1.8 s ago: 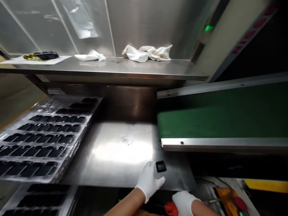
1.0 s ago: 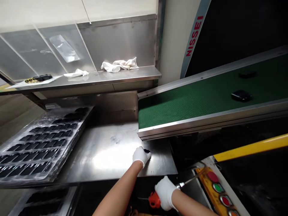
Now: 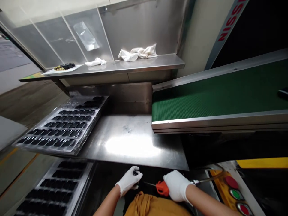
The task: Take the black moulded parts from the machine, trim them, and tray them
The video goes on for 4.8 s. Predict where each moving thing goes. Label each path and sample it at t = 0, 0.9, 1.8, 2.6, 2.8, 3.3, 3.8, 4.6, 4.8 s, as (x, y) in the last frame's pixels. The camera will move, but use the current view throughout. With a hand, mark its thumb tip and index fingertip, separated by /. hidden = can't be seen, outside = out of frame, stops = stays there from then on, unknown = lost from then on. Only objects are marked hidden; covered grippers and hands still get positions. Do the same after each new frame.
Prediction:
red air blow gun: (162, 188) (160, 190) (159, 188) (157, 185) (157, 187) (158, 189) (156, 187) (158, 186) (158, 184)
black moulded shell: (136, 173) (138, 184) (135, 184) (137, 179) stops
left hand: (143, 173)/(140, 170) (140, 174)/(139, 179) (138, 188)/(136, 176) (138, 169)/(136, 174) (139, 169)/(136, 172) (141, 172)/(138, 171) (140, 175)/(135, 168) (143, 178)/(138, 173) (145, 179)/(139, 174)
right hand: (172, 196)/(169, 188) (171, 198)/(168, 191) (171, 196)/(167, 191) (167, 193)/(165, 188) (168, 195)/(165, 188) (168, 195)/(166, 189) (166, 193)/(164, 188) (167, 192)/(165, 187) (169, 193)/(166, 188)

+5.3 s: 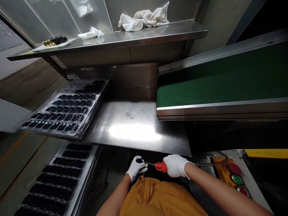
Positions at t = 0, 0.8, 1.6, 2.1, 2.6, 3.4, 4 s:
red air blow gun: (161, 167) hidden (162, 165) (160, 171) (160, 167) (164, 163) (168, 161)
black moulded shell: (140, 161) (141, 162) (140, 162) (140, 158) (140, 157) (140, 155) (142, 160)
left hand: (147, 163)/(141, 158) (138, 166)/(144, 156) (142, 158)/(141, 155) (140, 153)/(138, 155) unknown

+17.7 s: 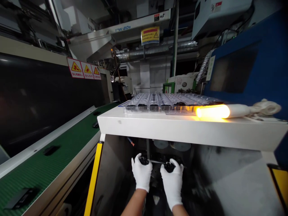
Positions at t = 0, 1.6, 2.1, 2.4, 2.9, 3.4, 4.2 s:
glossy black moulded shell: (22, 198) (22, 198) (22, 198) (22, 198) outside (11, 215) hidden
small black moulded shell: (51, 150) (51, 150) (51, 150) (51, 150) (51, 150) (45, 160) (55, 152)

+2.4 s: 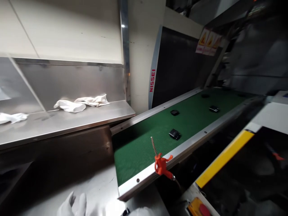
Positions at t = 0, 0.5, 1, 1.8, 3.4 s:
glossy black moulded shell: (175, 134) (174, 133) (167, 130) hidden outside
right hand: (132, 211)/(134, 203) (178, 132)/(181, 132) (172, 129)/(177, 130) (167, 133)/(167, 133) outside

